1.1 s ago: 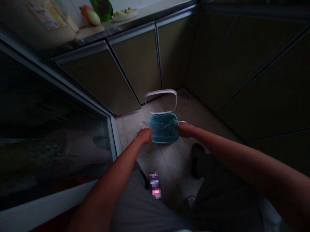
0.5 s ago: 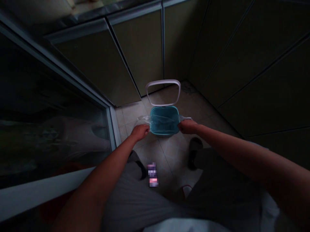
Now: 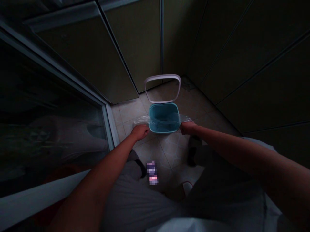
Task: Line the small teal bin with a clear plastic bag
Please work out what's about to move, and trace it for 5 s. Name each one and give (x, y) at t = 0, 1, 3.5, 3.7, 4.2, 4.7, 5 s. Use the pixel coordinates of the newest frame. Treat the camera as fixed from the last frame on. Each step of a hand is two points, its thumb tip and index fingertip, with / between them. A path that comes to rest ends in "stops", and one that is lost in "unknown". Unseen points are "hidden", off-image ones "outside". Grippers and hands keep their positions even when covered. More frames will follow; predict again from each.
white hinged bin rim: (163, 89) (163, 89) (163, 89) (163, 89) (163, 89) (163, 94) (164, 104)
left hand: (146, 133)/(147, 134) (146, 111)/(145, 111) (151, 108)/(151, 111) (148, 108)/(148, 111) (140, 88)/(141, 88) unknown
right hand: (184, 133)/(183, 132) (181, 112)/(180, 110) (176, 113)/(175, 113) (180, 113)/(177, 112) (187, 92)/(184, 87) (183, 91)/(180, 85) (184, 104)/(181, 103)

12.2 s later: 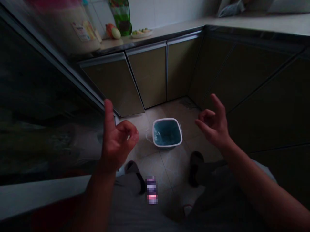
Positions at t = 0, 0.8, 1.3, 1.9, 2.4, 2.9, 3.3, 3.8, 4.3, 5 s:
white hinged bin rim: (167, 132) (167, 132) (168, 132) (166, 127) (166, 111) stops
left hand: (141, 132)/(115, 103) (149, 125)/(150, 125) (161, 167)/(162, 165) (160, 151)/(161, 142) (158, 153)/(160, 145) (157, 151)/(160, 146) (157, 150)/(159, 144) (148, 137)/(146, 136) (150, 134)/(150, 136) (147, 130)/(146, 135)
right hand: (194, 120)/(208, 96) (182, 127)/(178, 119) (178, 148)/(175, 145) (174, 132)/(174, 127) (177, 114)/(177, 105) (177, 113)/(178, 102) (178, 113)/(179, 102) (183, 121)/(183, 121) unknown

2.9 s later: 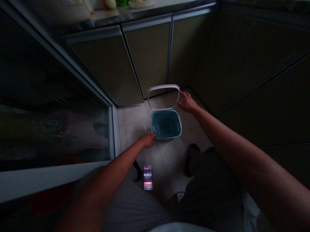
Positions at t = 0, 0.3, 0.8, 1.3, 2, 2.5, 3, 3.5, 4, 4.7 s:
clear plastic bag: (165, 124) (165, 124) (165, 124) (165, 123) (167, 132) (195, 203) (182, 200) (167, 172) (165, 161) (166, 157)
left hand: (154, 142)/(157, 137) (154, 141)/(156, 135) (145, 128)/(143, 127) (148, 125)/(148, 126) (144, 120)/(143, 125) (104, 148)/(114, 141) (128, 133)/(136, 126) (146, 136)/(146, 133) (147, 133)/(148, 131) (150, 126)/(151, 123)
right hand: (177, 104)/(179, 91) (178, 104)/(180, 92) (183, 113)/(183, 113) unknown

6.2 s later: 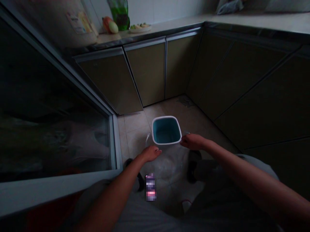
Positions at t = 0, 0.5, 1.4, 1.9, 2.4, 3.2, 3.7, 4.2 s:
white hinged bin rim: (167, 130) (167, 130) (166, 131) (166, 131) (166, 130) (164, 117) (162, 105) (162, 105)
left hand: (161, 150)/(156, 156) (160, 146)/(154, 151) (136, 108)/(142, 120) (134, 106)/(139, 120) (154, 140)/(154, 143) (151, 140)/(153, 140) stops
right hand: (180, 143)/(184, 146) (181, 144)/(184, 146) (189, 99)/(185, 113) (184, 100)/(185, 113) (174, 143)/(173, 141) (170, 113)/(170, 115) (170, 94)/(171, 95) (177, 97)/(178, 95)

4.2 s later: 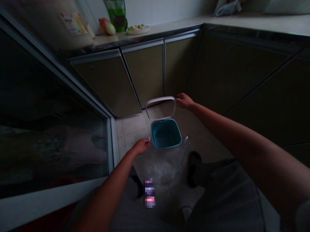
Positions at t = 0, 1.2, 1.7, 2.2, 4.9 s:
clear plastic bag: (168, 166) (168, 156) (169, 170) (170, 188) (165, 132)
left hand: (149, 144)/(152, 144) (143, 125)/(142, 128) unknown

